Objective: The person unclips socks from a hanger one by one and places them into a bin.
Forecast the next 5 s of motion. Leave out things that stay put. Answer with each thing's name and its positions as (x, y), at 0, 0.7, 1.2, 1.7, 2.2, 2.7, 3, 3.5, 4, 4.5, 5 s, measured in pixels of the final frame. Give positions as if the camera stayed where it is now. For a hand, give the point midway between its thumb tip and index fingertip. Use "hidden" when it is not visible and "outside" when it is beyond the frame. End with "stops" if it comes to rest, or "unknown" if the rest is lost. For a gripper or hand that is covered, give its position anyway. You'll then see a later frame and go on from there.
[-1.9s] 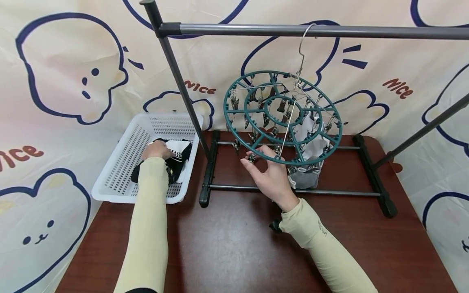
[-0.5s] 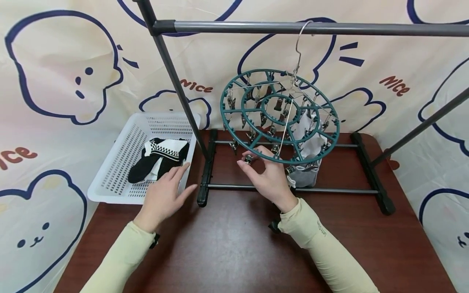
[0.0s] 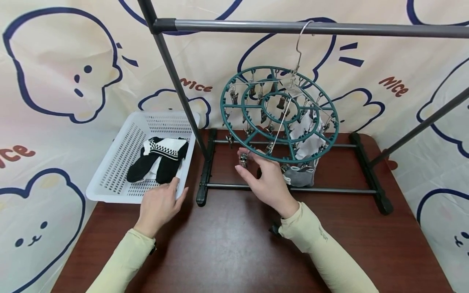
black and white checkered sock: hidden (263, 189) (263, 189) (257, 192) (249, 190) (246, 197) (244, 198) (244, 199) (242, 202) (224, 195) (175, 152)
left hand: (176, 187) (176, 188) (177, 188) (177, 188) (211, 181) (235, 189) (233, 189) (233, 189) (231, 191) (209, 185) (161, 146)
right hand: (234, 159) (272, 172) (261, 168) (254, 170) (245, 168) (241, 166) (243, 167) (246, 169) (248, 168) (253, 164) (248, 170)

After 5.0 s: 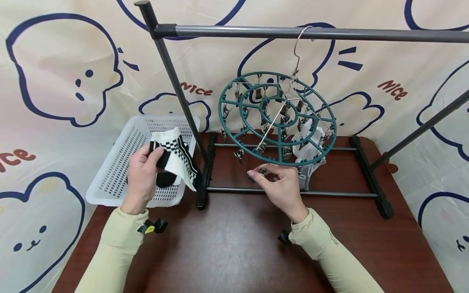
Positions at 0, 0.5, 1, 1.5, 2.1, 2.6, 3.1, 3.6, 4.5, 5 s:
black and white checkered sock: (174, 155) (148, 144) (158, 150) (158, 159) (159, 165) (157, 168) stops
left hand: (161, 149) (137, 136) (144, 140) (132, 148) (135, 158) (136, 163) (136, 171) (137, 172) (140, 172) (157, 163)

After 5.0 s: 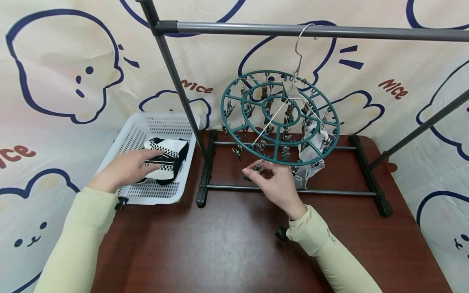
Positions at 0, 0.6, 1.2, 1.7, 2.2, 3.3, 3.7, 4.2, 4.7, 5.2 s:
left hand: (157, 160) (164, 199) (162, 199) (163, 199) (162, 199) (162, 199) (161, 199) (174, 185) (228, 167) (247, 177)
right hand: (241, 171) (240, 170) (277, 169) (310, 149) (301, 158) (268, 161) (267, 161) (267, 161) (270, 161) (270, 162)

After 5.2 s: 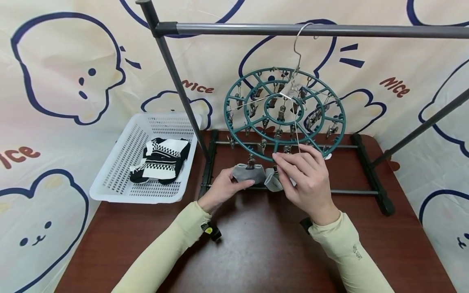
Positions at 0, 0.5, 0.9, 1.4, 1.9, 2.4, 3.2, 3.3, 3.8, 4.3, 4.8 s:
gray sock: (249, 175) (251, 186) (246, 185) (246, 187) (248, 188) (249, 188) (249, 190) (249, 190) (249, 193) (241, 204) (212, 193)
left hand: (248, 176) (247, 179) (247, 177) (246, 178) (246, 180) (247, 181) (249, 184) (249, 184) (247, 188) (237, 204) (210, 186)
right hand: (270, 161) (272, 165) (253, 182) (248, 165) (242, 163) (243, 166) stops

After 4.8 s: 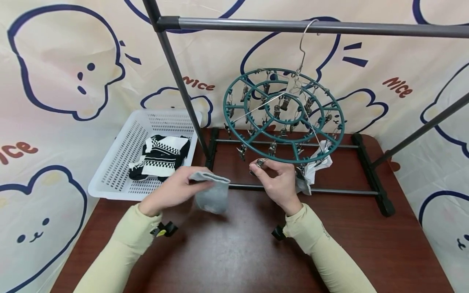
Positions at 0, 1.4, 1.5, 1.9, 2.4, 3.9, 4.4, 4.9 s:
gray sock: (213, 192) (133, 156) (131, 152) (139, 164) (144, 156) (152, 153) (151, 156) (146, 157)
left hand: (210, 185) (128, 133) (126, 133) (136, 142) (142, 135) (147, 143) (151, 144) (163, 141)

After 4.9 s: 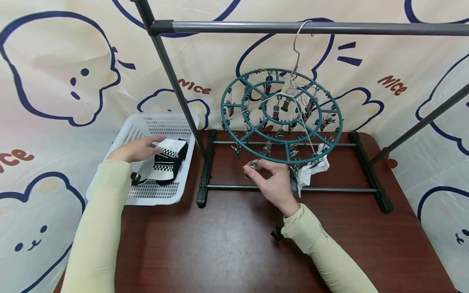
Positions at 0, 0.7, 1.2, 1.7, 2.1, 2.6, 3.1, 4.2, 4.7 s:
gray sock: (295, 185) (295, 185) (295, 185) (295, 185) (251, 190) (246, 191) (244, 193) (241, 200) (235, 203)
left hand: (160, 145) (162, 194) (159, 198) (161, 195) (158, 197) (158, 197) (164, 193) (238, 194) (223, 202)
right hand: (240, 169) (234, 167) (226, 184) (265, 169) (251, 167) (239, 167) (237, 165) (234, 165) (238, 163)

